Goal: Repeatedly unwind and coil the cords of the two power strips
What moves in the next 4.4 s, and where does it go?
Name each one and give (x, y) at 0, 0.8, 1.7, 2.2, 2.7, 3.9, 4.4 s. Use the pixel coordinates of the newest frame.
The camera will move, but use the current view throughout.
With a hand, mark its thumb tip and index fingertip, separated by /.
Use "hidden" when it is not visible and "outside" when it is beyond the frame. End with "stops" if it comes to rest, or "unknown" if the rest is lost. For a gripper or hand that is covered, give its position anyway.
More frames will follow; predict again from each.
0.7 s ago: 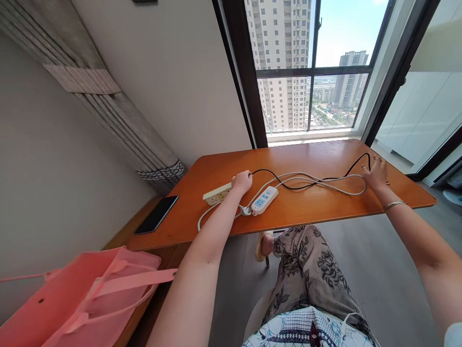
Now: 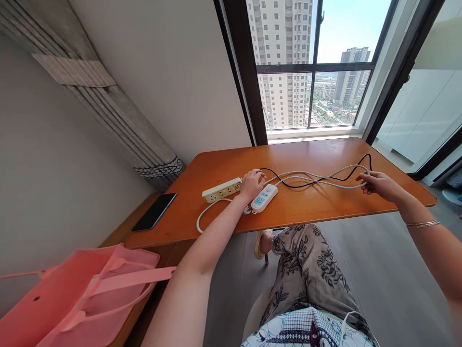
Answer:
cream power strip with black cord: (222, 191) (222, 191) (222, 190) (223, 192) (232, 186) (292, 188) (296, 201)
white power strip with blue sockets and white cord: (264, 198) (269, 195) (291, 173) stops
left hand: (264, 177)/(265, 176) (274, 193)/(269, 178) (294, 172)/(286, 167) (267, 184)/(273, 181) (256, 156)/(245, 164) (294, 151)/(295, 168) (312, 169)/(306, 186)

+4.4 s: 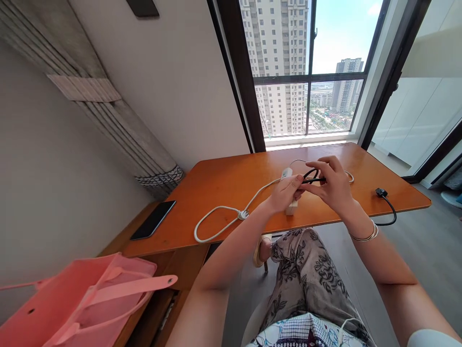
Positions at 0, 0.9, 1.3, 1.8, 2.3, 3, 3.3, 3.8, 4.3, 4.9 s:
cream power strip with black cord: (292, 205) (296, 234) (292, 217) (289, 210) (293, 223) (292, 233) (291, 231) (293, 232) (293, 234) (297, 236)
left hand: (304, 174)/(300, 190) (293, 163)/(285, 185) (263, 146)/(271, 172) (272, 156)/(278, 176) (288, 167)/(306, 178) (289, 167)/(286, 191) (288, 168)/(283, 190) (291, 172)/(286, 191) (292, 177)/(287, 191) (289, 172)/(281, 193)
right hand: (299, 181)/(304, 165) (318, 169)/(304, 168) (314, 197)/(308, 181) (306, 204)/(300, 200) (293, 177)/(290, 163) (303, 176)/(293, 166) (300, 177)/(295, 176) (302, 171)/(296, 178) (301, 174)/(291, 172) (304, 171)/(299, 184)

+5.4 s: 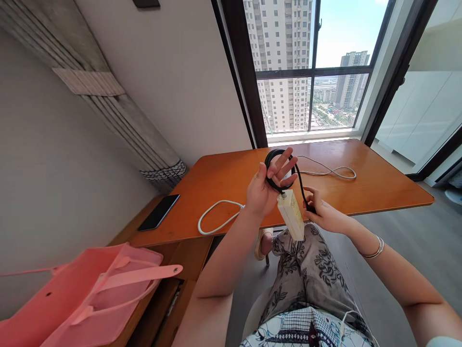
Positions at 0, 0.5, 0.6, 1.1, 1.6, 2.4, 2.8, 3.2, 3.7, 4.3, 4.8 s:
cream power strip with black cord: (292, 215) (298, 210) (299, 214) hidden (301, 233) (318, 176) (318, 181) (315, 184) (308, 183) stops
left hand: (261, 151)/(268, 175) (292, 177)/(295, 189) (300, 179)/(301, 189) (304, 180)/(304, 199) (272, 160)/(274, 175) (283, 165)/(285, 186) (287, 170)/(286, 191) (289, 171)/(289, 192) unknown
right hand: (305, 210)/(300, 189) (307, 200)/(299, 198) (306, 194)/(306, 201) (304, 184)/(297, 169) (304, 208)/(306, 199) (325, 184)/(317, 173) (325, 180)/(306, 172) (321, 180)/(303, 172) (307, 176)/(306, 176) (310, 184)/(310, 179) (310, 181)/(309, 178)

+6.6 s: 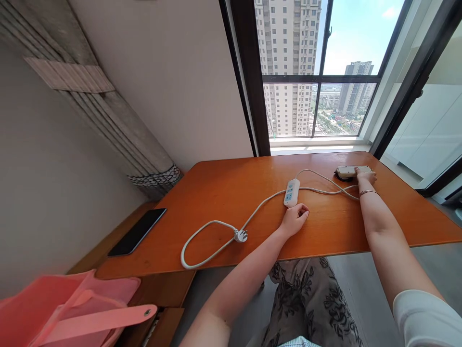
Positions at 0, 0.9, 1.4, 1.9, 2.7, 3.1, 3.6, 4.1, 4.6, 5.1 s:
white power strip with blue sockets and white cord: (292, 193) (292, 193) (285, 197) (303, 220) (287, 250) (306, 242) (303, 273) (298, 323) (308, 329) (301, 282)
left hand: (308, 213)/(308, 214) (308, 212)/(308, 214) (306, 213)/(307, 213) (315, 211)/(318, 210) (266, 197)/(271, 203) (315, 232)/(313, 232) (331, 252)/(328, 259) (330, 279)/(327, 280) (296, 241)/(303, 242) (262, 203)/(267, 223)

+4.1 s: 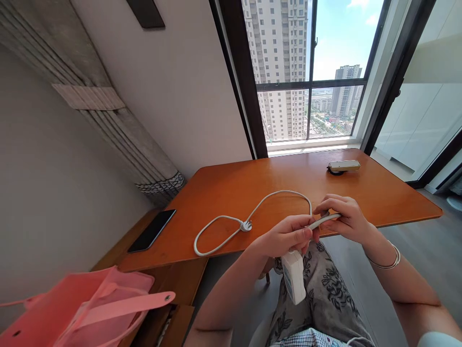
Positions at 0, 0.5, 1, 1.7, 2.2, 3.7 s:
white power strip with blue sockets and white cord: (294, 276) (303, 283) (299, 257) (290, 237) (293, 253) (298, 283)
left hand: (312, 231)/(314, 241) (287, 209)/(294, 213) (261, 187)/(266, 203) (246, 198)/(260, 206) (287, 209)/(296, 213) (283, 198)/(285, 218)
right hand: (320, 227)/(314, 218) (314, 194)/(304, 198) (303, 226)/(295, 207) (311, 237)/(298, 220) (302, 227)/(290, 220) (310, 195)/(298, 197)

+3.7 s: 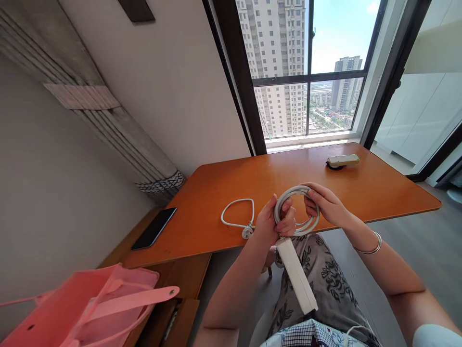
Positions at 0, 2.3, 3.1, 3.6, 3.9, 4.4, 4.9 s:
white power strip with blue sockets and white cord: (297, 276) hidden (285, 279) (276, 284) (284, 247) (284, 241) (284, 285)
right hand: (307, 190)/(295, 192) (289, 246)/(283, 227) (303, 220)/(291, 208) (301, 214)/(291, 218) (303, 228)/(297, 211) (305, 235)/(295, 232) (300, 247)/(295, 217)

